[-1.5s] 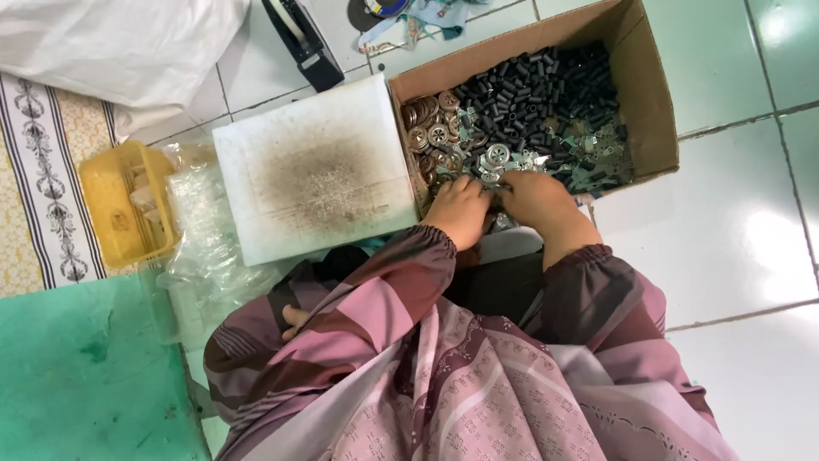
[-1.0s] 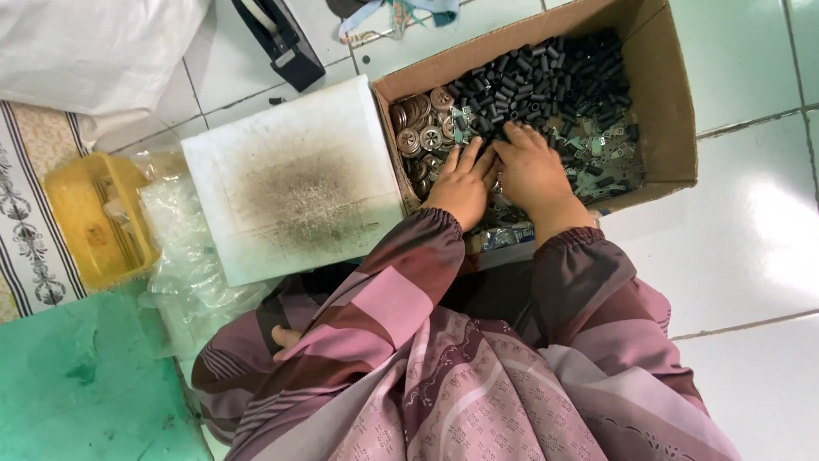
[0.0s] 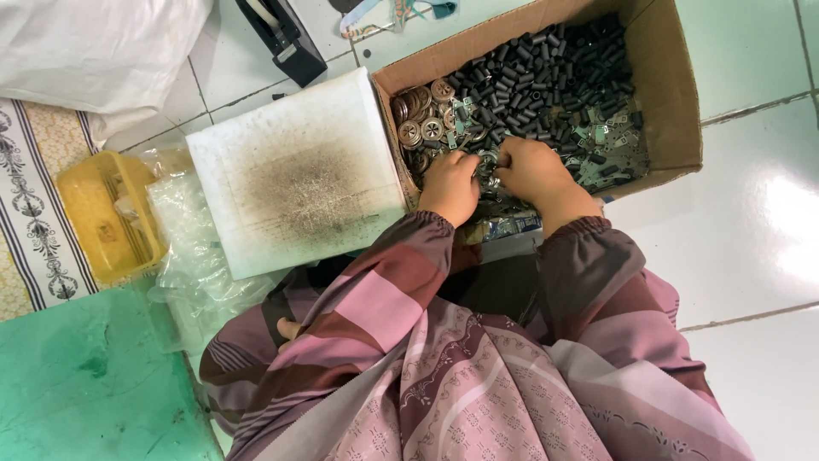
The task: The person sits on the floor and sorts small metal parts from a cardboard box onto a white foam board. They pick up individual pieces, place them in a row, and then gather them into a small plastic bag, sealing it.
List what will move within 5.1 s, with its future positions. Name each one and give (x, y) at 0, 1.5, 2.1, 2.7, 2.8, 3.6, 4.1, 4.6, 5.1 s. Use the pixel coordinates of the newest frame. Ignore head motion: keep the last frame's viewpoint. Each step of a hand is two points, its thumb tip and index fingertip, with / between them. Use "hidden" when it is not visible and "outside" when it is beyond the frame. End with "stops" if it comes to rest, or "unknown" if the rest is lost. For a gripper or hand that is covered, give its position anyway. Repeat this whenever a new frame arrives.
round silver metal disc: (488, 159) (320, 167) (327, 172) stops
round silver metal disc: hidden hidden hidden hidden hidden (484, 159) (479, 187) (471, 210) (484, 194)
left hand: (471, 176)/(477, 163) (288, 212)/(288, 192) (332, 243)/(331, 224) (463, 226)/(469, 207) (469, 214)/(472, 199) (460, 197)/(473, 177) (438, 251)/(441, 232) (462, 220)/(462, 201) (448, 227)/(446, 195)
right hand: (502, 173)/(505, 169) (337, 164)/(336, 153) (373, 251)/(366, 241) (508, 183)/(510, 170) (502, 185)/(506, 173) (486, 172)/(497, 167) (488, 194)/(490, 184) (481, 219)/(481, 217) (498, 202)/(501, 194)

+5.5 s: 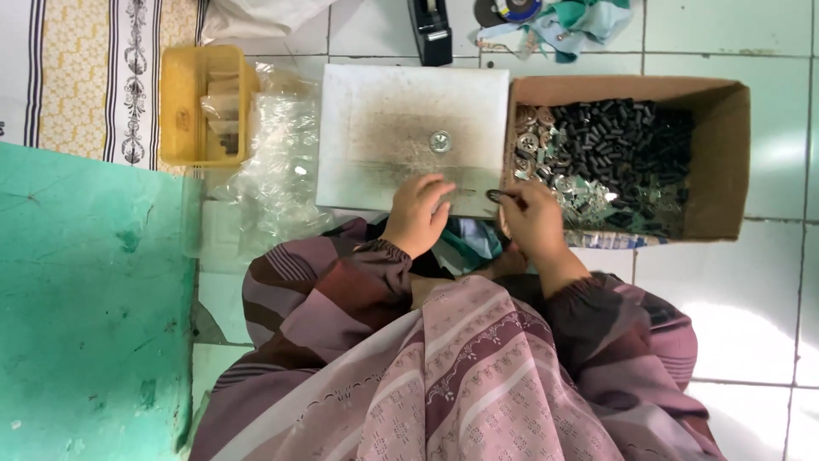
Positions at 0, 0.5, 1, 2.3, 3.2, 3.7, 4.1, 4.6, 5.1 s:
round silver metal disc: (495, 196) (439, 150) stops
round silver metal disc: hidden hidden hidden (549, 198) (441, 166) stops
left hand: (443, 199)/(451, 184) (425, 182)/(428, 161) (462, 211)/(464, 198) (542, 226)/(537, 201) (435, 200)/(427, 171) (496, 236)/(503, 205) (542, 218)/(549, 206) (554, 234)/(547, 204) (550, 219)/(557, 202)
right hand: (503, 197)/(502, 189) (448, 154)/(453, 145) (477, 192)/(475, 183) (552, 207)/(554, 201) (452, 167)/(461, 159) (526, 205)/(528, 195) (563, 202)/(563, 187) (563, 202)/(565, 197) (584, 205)/(582, 197)

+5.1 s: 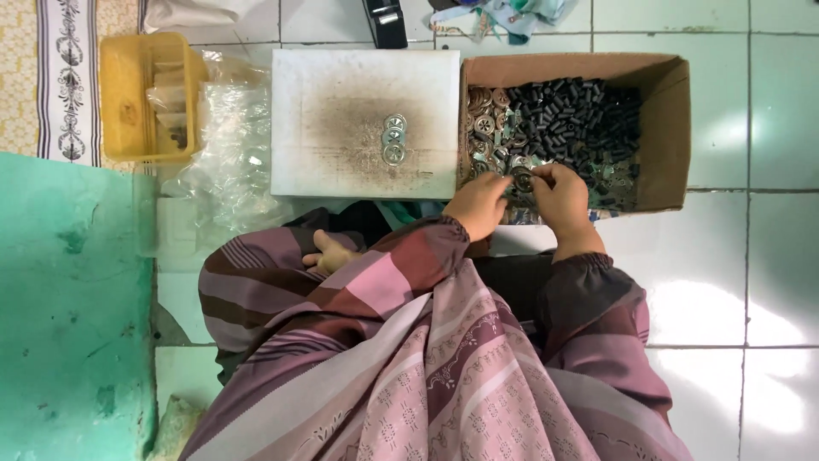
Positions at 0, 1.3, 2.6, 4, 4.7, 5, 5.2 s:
round silver metal disc: (522, 182) (393, 162) stops
round silver metal disc: hidden hidden hidden (517, 175) (390, 165) stops
left hand: (504, 195)/(511, 179) (371, 189)/(372, 169) (516, 216)/(513, 202) (513, 185)/(509, 169) (373, 191)/(376, 169) (378, 197)/(378, 176) (379, 196)/(379, 173)
right hand: (536, 180)/(535, 173) (407, 168)/(409, 156) (561, 181)/(564, 172) (526, 185)/(529, 180) (408, 167)/(408, 165) (408, 172)/(415, 158) (408, 178)/(414, 160)

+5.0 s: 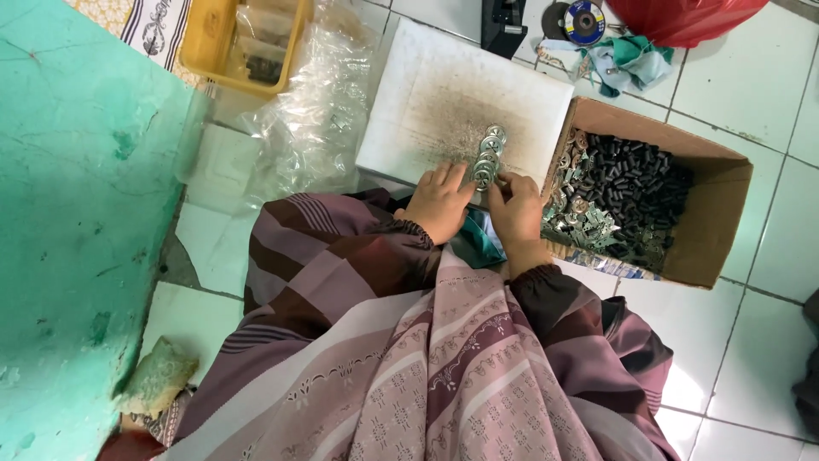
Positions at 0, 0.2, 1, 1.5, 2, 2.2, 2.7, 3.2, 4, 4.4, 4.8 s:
round silver metal disc: hidden hidden hidden hidden hidden hidden (589, 209) (580, 205) (510, 135) (510, 140) (512, 144)
left hand: (465, 205)/(471, 185) (464, 203)/(471, 181) (570, 247)/(571, 235) (559, 240)/(548, 230) (556, 232)/(546, 231) (560, 229)/(554, 224) (570, 229)/(566, 226) (563, 242)/(576, 230) (495, 150)/(503, 134) (501, 161)/(507, 142) (562, 241)/(571, 223)
right hand: (491, 187)/(502, 176) (483, 191)/(496, 177) (608, 234)/(605, 220) (580, 212)/(574, 202) (559, 207)/(565, 204) (553, 212)/(562, 206) (590, 211)/(590, 205) (586, 221)/(591, 214) (514, 144)/(520, 136) (517, 148)/(528, 134) (585, 226)/(591, 215)

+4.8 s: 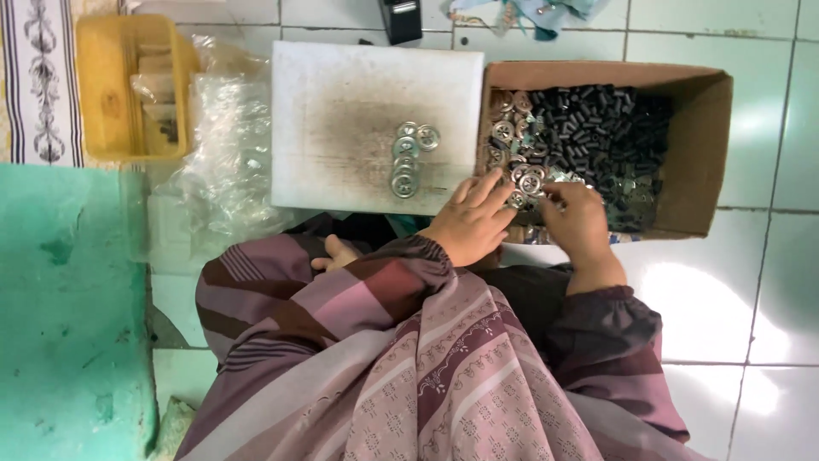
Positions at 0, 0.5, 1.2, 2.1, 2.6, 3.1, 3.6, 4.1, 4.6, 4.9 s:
round silver metal disc: hidden (525, 180) (498, 177) (428, 155) stops
round silver metal disc: hidden hidden hidden hidden hidden (520, 170) (514, 179) (522, 186) (427, 166) (430, 162)
left hand: (506, 231)/(510, 210) (510, 209)/(515, 200) (480, 216)/(500, 184) (430, 193)/(434, 173) (525, 225)/(522, 211) (495, 208)/(497, 200) (472, 223)/(479, 198) (455, 221)/(459, 199) (411, 200)/(420, 175) (406, 196)/(420, 173)
right hand: (541, 202)/(545, 188) (528, 193)/(541, 176) (511, 182)/(509, 171) (442, 175)/(442, 162) (548, 192)/(552, 184) (521, 186)/(533, 172) (521, 181)/(526, 180) (531, 190)/(535, 179) (439, 168)/(442, 163) (438, 162)/(447, 152)

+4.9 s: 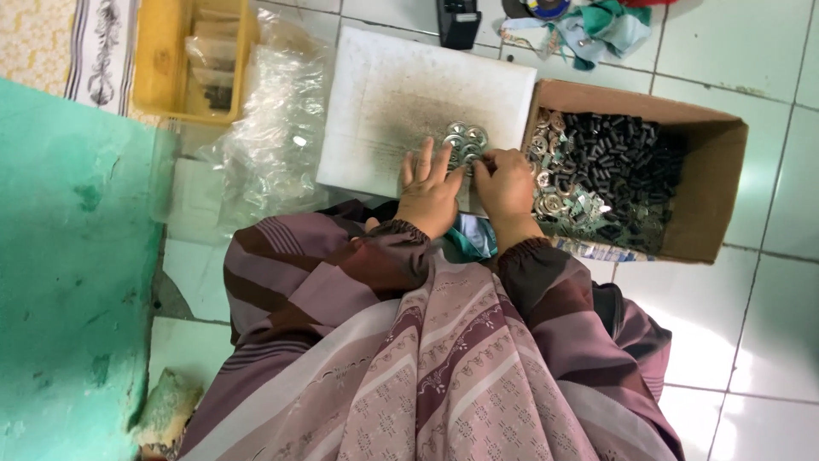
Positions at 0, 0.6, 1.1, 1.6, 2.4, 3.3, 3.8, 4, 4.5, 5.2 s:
round silver metal disc: hidden hidden (547, 206) (551, 201) (467, 178) stops
round silver metal disc: hidden hidden hidden hidden hidden (550, 206) (543, 206) (558, 203) (500, 203) (472, 190)
left hand: (447, 189)/(463, 170) (543, 225)/(552, 219) (528, 227)/(527, 221) (528, 233)/(547, 223) (450, 208)/(460, 175) (543, 242)/(543, 225) (539, 254)/(538, 221) (550, 246)/(555, 213) (471, 229)/(485, 209) (465, 200)/(458, 171)
right hand: (477, 163)/(486, 155) (587, 221)/(590, 213) (547, 215)/(556, 198) (564, 202)/(564, 196) (473, 185)/(472, 182) (562, 210)/(563, 201) (547, 211)/(550, 203) (568, 205)/(565, 198) (510, 202)/(509, 195) (474, 205)/(480, 188)

